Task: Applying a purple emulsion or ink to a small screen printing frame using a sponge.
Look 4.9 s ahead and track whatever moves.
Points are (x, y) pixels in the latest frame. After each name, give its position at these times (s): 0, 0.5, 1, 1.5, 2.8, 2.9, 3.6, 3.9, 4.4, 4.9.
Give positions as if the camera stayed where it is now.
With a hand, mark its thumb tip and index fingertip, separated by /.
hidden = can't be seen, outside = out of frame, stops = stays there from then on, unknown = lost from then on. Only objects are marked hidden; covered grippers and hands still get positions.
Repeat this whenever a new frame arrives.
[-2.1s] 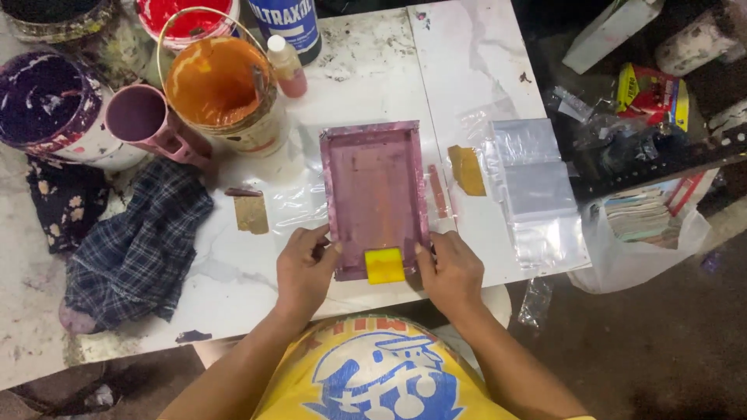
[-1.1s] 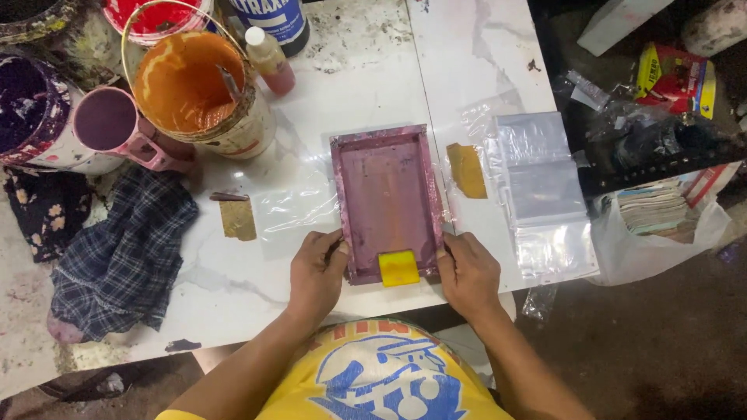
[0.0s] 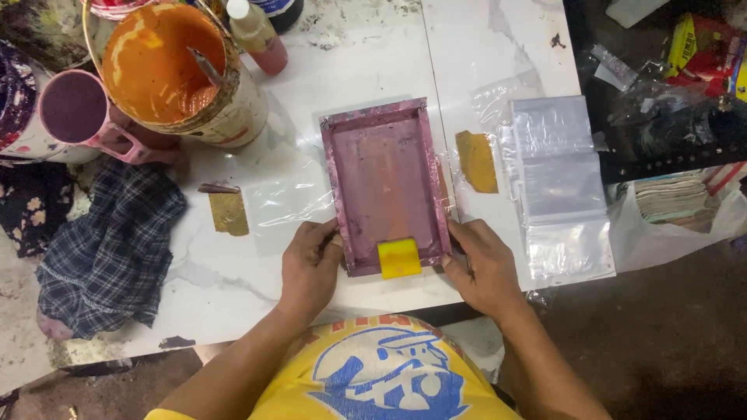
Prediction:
purple screen printing frame: (385, 188) (388, 183) (386, 189) (383, 191) (389, 189) (389, 188) (393, 192) (395, 187) (409, 183) (536, 115)
yellow squeegee sponge: (398, 258) (402, 254) (399, 258) (395, 261) (399, 261) (399, 260) (401, 265) (401, 261) (423, 249) (549, 212)
left hand: (339, 239)/(337, 226) (343, 236)/(341, 221) (340, 239)/(337, 225) (335, 242)/(333, 228) (342, 242)/(338, 227) (343, 243)/(338, 227) (343, 247)/(337, 225) (347, 249)/(340, 220) (324, 241)/(315, 218) (315, 239)/(296, 215)
right hand: (444, 255)/(440, 226) (447, 251)/(444, 223) (442, 259)/(442, 228) (434, 266)/(438, 231) (437, 266)/(442, 229) (438, 265)/(444, 227) (443, 261)/(450, 233) (445, 247)/(452, 230) (464, 228)/(472, 216) (574, 204)/(577, 196)

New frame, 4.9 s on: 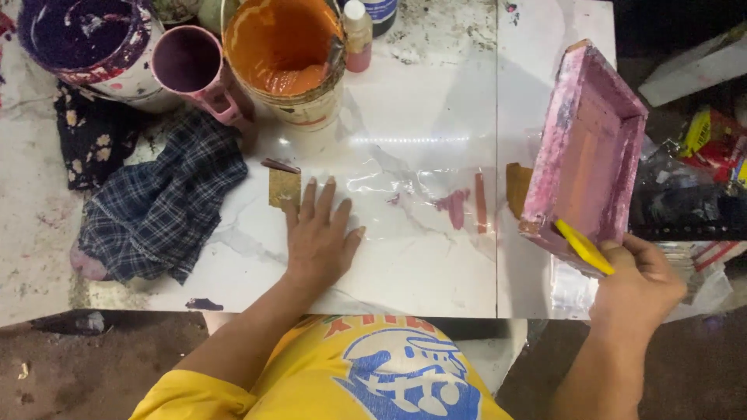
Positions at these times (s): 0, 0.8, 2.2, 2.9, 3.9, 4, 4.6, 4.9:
purple screen printing frame: (587, 157) (572, 179) (558, 184) (533, 190) (402, 194) (403, 194) (433, 195) (432, 197)
yellow squeegee sponge: (582, 246) (564, 267) (549, 270) (524, 271) (397, 266) (399, 267) (433, 266) (433, 266)
left hand: (359, 229)/(347, 203) (425, 278)/(426, 226) (393, 258)/(369, 210) (388, 257)/(367, 209) (341, 228)/(341, 208) (344, 230)/(343, 210) (382, 235)/(378, 215) (384, 238)/(378, 218)
right hand: (609, 243)/(612, 236) (592, 263)/(597, 253) (584, 267)/(585, 260) (562, 267)/(566, 257) (441, 255)/(448, 240) (444, 257)/(450, 241) (481, 256)/(481, 237) (480, 258)/(482, 236)

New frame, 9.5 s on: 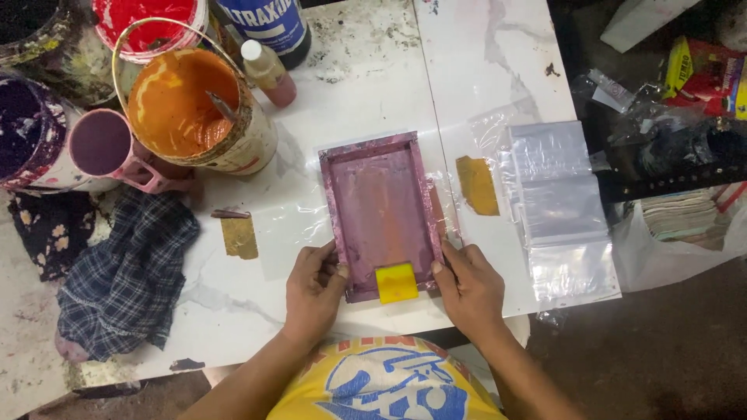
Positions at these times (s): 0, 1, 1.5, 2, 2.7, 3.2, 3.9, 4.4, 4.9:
yellow squeegee sponge: (396, 283) (401, 274) (402, 268) (402, 268) (396, 246) (387, 238) (388, 265) (402, 182) (387, 168)
left hand: (344, 268)/(336, 247) (349, 268)/(337, 238) (399, 289)/(393, 266) unknown
right hand: (436, 262)/(436, 242) (436, 261)/(439, 245) (459, 260)/(462, 232) (439, 274)/(442, 247) (396, 257)/(397, 251) (387, 248)/(394, 251) (384, 283)/(400, 280) (409, 194)/(413, 191) (385, 170)/(399, 174)

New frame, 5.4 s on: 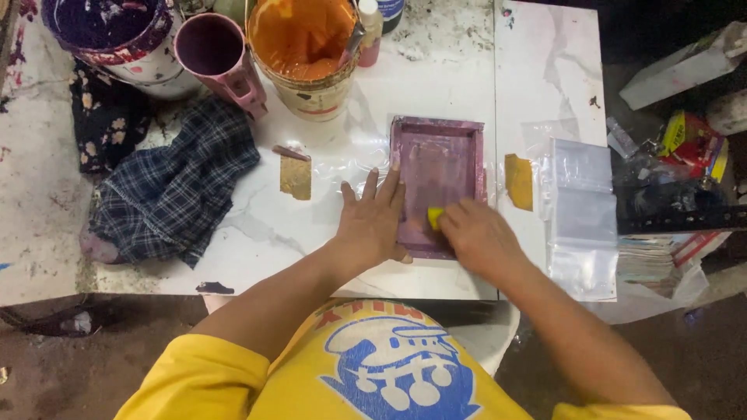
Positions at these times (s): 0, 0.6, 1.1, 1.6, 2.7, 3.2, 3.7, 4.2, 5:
yellow squeegee sponge: (437, 217) (441, 156) (429, 242) (440, 148) (426, 192) (442, 141) (434, 230) (443, 148) (420, 223)
right hand: (446, 225)/(448, 226) (447, 160)/(454, 167) (438, 246)/(444, 251) (448, 153)/(452, 152) (435, 195)/(440, 200) (450, 146)/(456, 149) (441, 239)/(443, 241) (451, 156)/(455, 155) (428, 226)/(435, 228)

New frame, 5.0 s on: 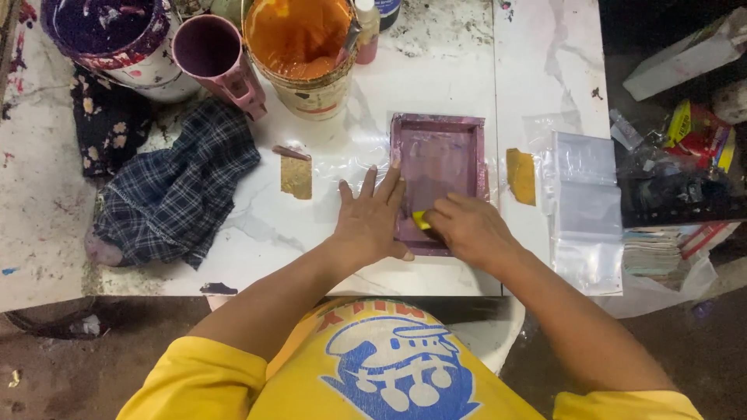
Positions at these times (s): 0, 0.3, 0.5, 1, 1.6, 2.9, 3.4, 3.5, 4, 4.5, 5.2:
yellow squeegee sponge: (421, 219) (431, 239) (446, 213) (433, 154) (437, 210) (444, 137) (420, 222) (431, 237) (444, 140) (441, 214) (432, 152)
right hand: (430, 222)/(437, 224) (438, 239)/(446, 240) (452, 213)/(459, 212) (440, 155)/(450, 162) (446, 210)/(454, 215) (450, 148)/(455, 146) (429, 226)/(436, 227) (441, 240)/(447, 241) (450, 144)/(458, 147) (448, 221)/(451, 224) (438, 157)/(445, 162)

